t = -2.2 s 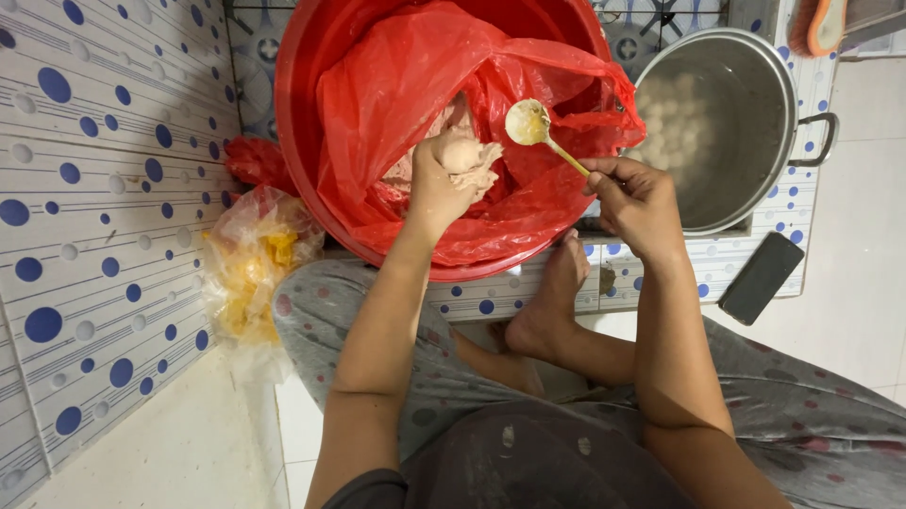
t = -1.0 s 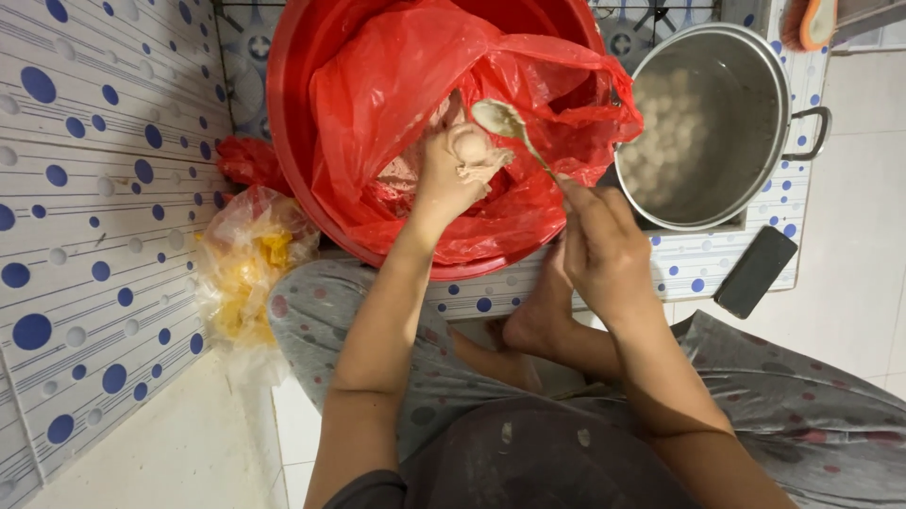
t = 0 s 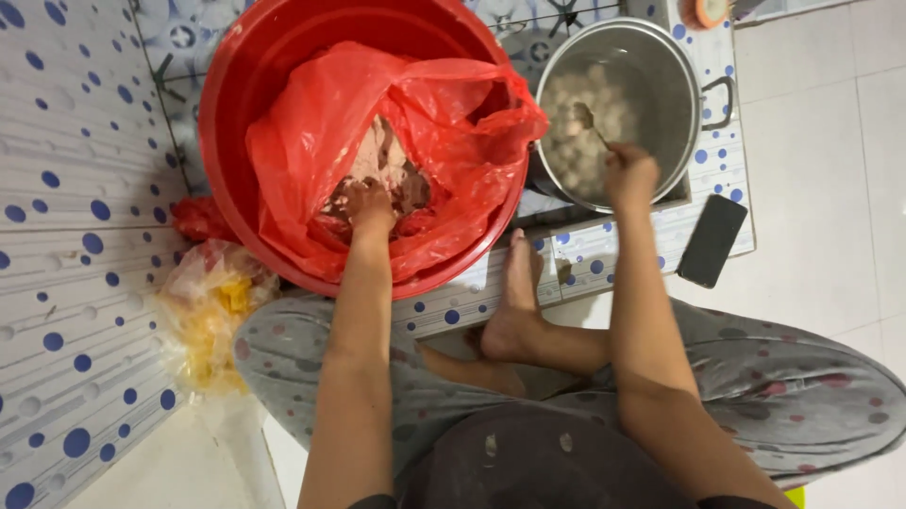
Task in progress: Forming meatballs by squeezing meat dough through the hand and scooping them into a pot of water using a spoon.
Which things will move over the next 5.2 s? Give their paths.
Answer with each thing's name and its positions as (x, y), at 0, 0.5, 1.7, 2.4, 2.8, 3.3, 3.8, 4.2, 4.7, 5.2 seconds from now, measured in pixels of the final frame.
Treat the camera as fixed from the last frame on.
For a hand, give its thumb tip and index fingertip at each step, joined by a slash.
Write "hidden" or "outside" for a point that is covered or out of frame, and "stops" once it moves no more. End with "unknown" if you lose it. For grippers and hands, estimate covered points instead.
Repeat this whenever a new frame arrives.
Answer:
gold metal spoon: (595, 130) (569, 150) (659, 139) (662, 160) (714, 152) (695, 168) (578, 133) (518, 143) (432, 167) (441, 201)
handful of pink meat dough: (368, 191) (378, 185) (384, 192) (436, 272) (429, 280) (401, 233) (402, 203) (386, 196) (402, 194) (396, 185)
pale round meatball: hidden hidden hidden hidden hidden hidden hidden hidden (386, 167) (408, 188)
left hand: (393, 210)/(366, 179) (391, 199)/(377, 186) (315, 131)/(357, 177) (404, 237)/(402, 254) (424, 257)/(425, 253) (442, 219)/(422, 214) (431, 163)/(409, 142) (410, 159)/(384, 172) (443, 178)/(416, 169) (406, 174)/(399, 170)
right hand: (616, 151)/(611, 140) (597, 165)/(586, 154) (652, 172)/(649, 156) (646, 193)/(647, 176) (696, 204)/(699, 179) (699, 217)/(694, 197) (606, 191)/(600, 171) (562, 199)/(554, 178) (505, 225)/(480, 209) (498, 230)/(482, 217)

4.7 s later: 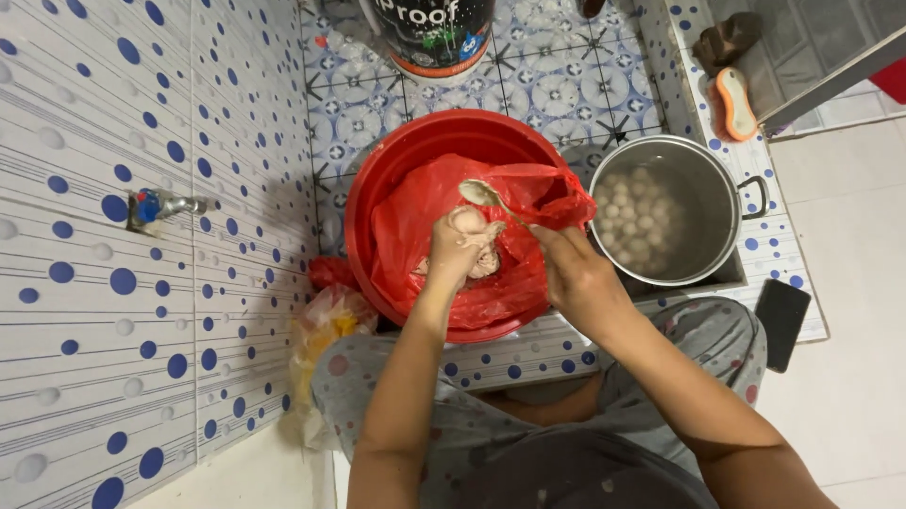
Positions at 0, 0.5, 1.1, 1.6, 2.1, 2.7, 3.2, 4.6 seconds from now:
gold metal spoon: (501, 206) (505, 242) (647, 214) (512, 258) (526, 255) (533, 260) (536, 250) (497, 204)
handful of pink meat dough: (477, 240) (471, 241) (469, 236) (481, 230) (444, 231) (463, 230) (461, 221) (476, 237)
pale round meatball: (467, 221) (483, 232) hidden hidden hidden hidden hidden hidden
pale round meatball: hidden hidden hidden hidden (427, 212) (451, 214) hidden (470, 221)
left hand: (508, 229)/(488, 223) (480, 232)/(475, 230) (480, 229)/(473, 232) (488, 213)/(484, 204) (465, 210)/(445, 206) (483, 212)/(470, 213) (478, 212)/(474, 206) (492, 229)/(478, 215)
right hand: (550, 248)/(532, 235) (549, 265)/(537, 256) (660, 237)/(655, 231) (548, 281)/(535, 275) (560, 275)/(550, 265) (569, 283)/(559, 275) (572, 277)/(564, 267) (548, 249)/(530, 235)

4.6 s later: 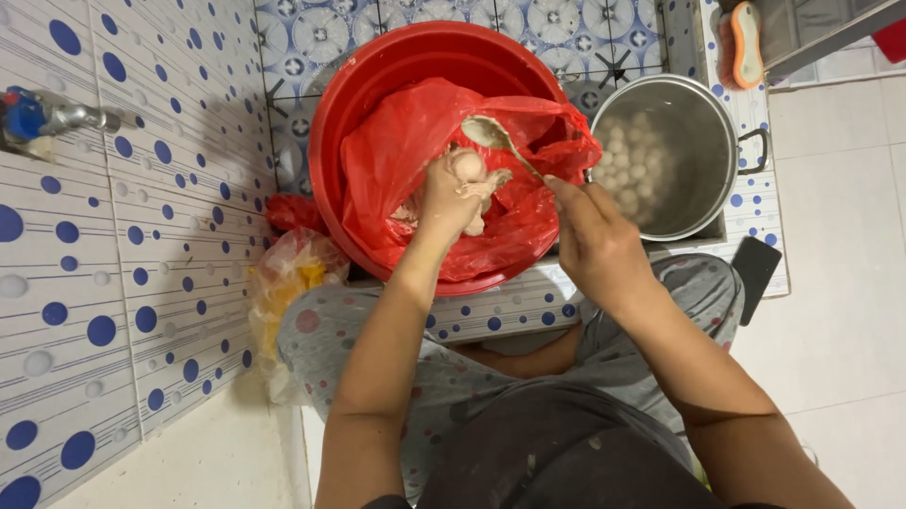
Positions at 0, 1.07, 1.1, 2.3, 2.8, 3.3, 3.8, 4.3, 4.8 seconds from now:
gold metal spoon: (511, 148) (659, 163) (660, 149) (520, 236) (549, 213) (553, 209) (556, 208) (569, 177) (515, 164)
handful of pink meat dough: (473, 185) (471, 180) (472, 178) (459, 173) (433, 169) (466, 175) (466, 181) (472, 180) (483, 195)
pale round meatball: hidden hidden hidden (449, 150) (414, 150) hidden hidden hidden (471, 176)
left hand: (493, 176)/(478, 159) (483, 175)/(472, 178) (486, 172)/(473, 177) (460, 147)/(453, 156) (465, 151)/(446, 151) (492, 164)/(482, 159) (475, 146)/(476, 158) (499, 162)/(487, 159) (497, 183)/(492, 173)
right hand: (566, 206)/(548, 189) (665, 194)/(666, 184) (663, 193)/(664, 181) (560, 261)/(549, 253) (582, 245)/(574, 234) (587, 242)/(576, 232) (589, 242)/(582, 230) (604, 218)/(596, 203) (566, 216)/(548, 199)

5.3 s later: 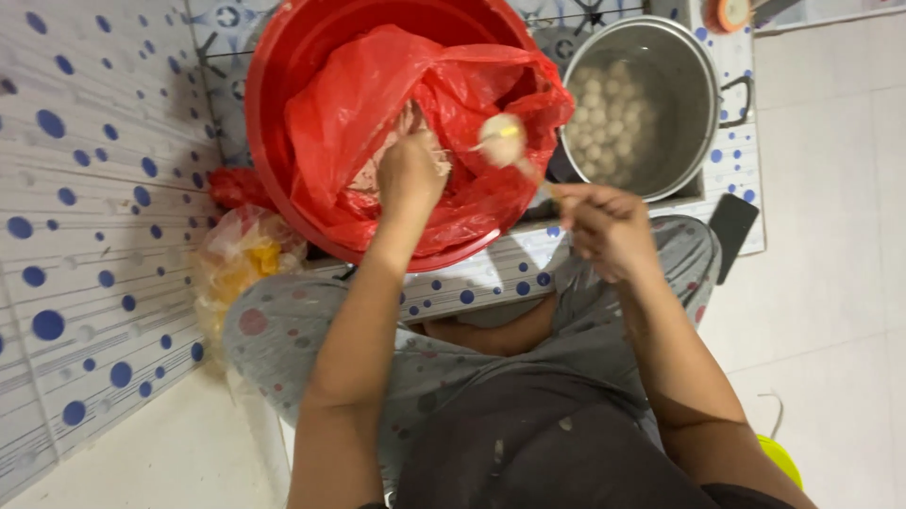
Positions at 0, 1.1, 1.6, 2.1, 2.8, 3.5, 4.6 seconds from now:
gold metal spoon: (524, 165) (496, 213) (515, 249) (502, 260) (506, 250) (581, 215) (622, 142)
handful of pink meat dough: (430, 156) (460, 178) (377, 177) (457, 194) (456, 204) (490, 218) (459, 212)
pale round meatball: hidden hidden (352, 158) (392, 173) (447, 194) (484, 209) hidden
left hand: (439, 160)/(434, 149) (496, 167)/(481, 169) (406, 164)/(385, 160) (468, 163)/(458, 159) (488, 185)/(475, 179) (511, 209)/(505, 191) (477, 203)/(462, 213)
right hand: (569, 204)/(557, 185) (530, 231)/(518, 219) (547, 277)/(537, 268) (535, 284)/(525, 272) (538, 277)/(528, 264) (626, 266)/(613, 252) (642, 160)/(636, 151)

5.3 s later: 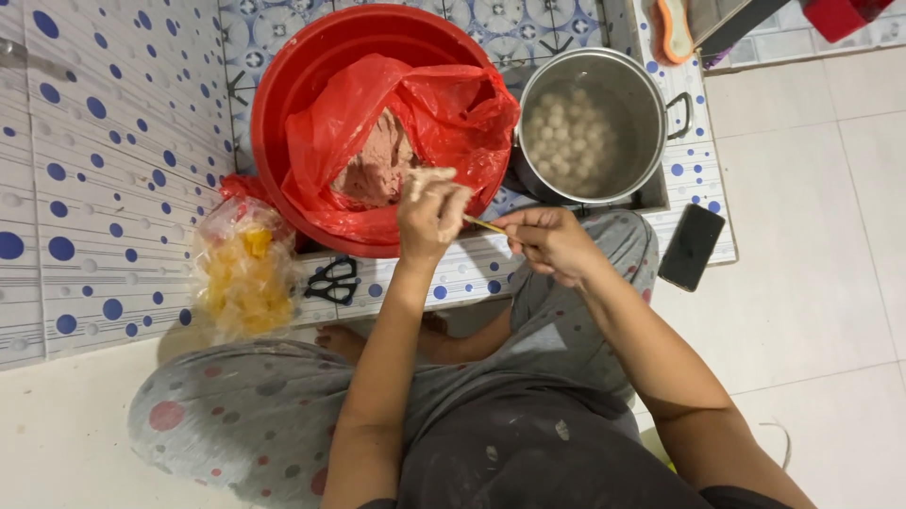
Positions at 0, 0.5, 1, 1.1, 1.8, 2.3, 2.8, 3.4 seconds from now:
gold metal spoon: (478, 222) (482, 221) (491, 208) (492, 208) (490, 209) (497, 186) (448, 190) (592, 151)
handful of pink meat dough: (440, 201) (399, 202) (408, 193) (411, 197) (423, 193) (421, 188) (435, 202) (373, 186)
pale round meatball: hidden hidden hidden hidden hidden hidden (426, 192) (577, 137)
left hand: (466, 187)/(461, 186) (409, 172)/(395, 189) (423, 177)/(419, 184) (432, 178)/(421, 179) (443, 183)/(431, 173) (441, 170)/(433, 173) (457, 192)/(445, 185) (396, 179)/(382, 179)
right hand: (510, 231)/(496, 224) (519, 242)/(510, 234) (519, 235)/(513, 226) (519, 234)/(513, 226) (518, 235)/(512, 226) (529, 217)/(521, 205) (493, 228)/(475, 217) (610, 176)/(602, 167)

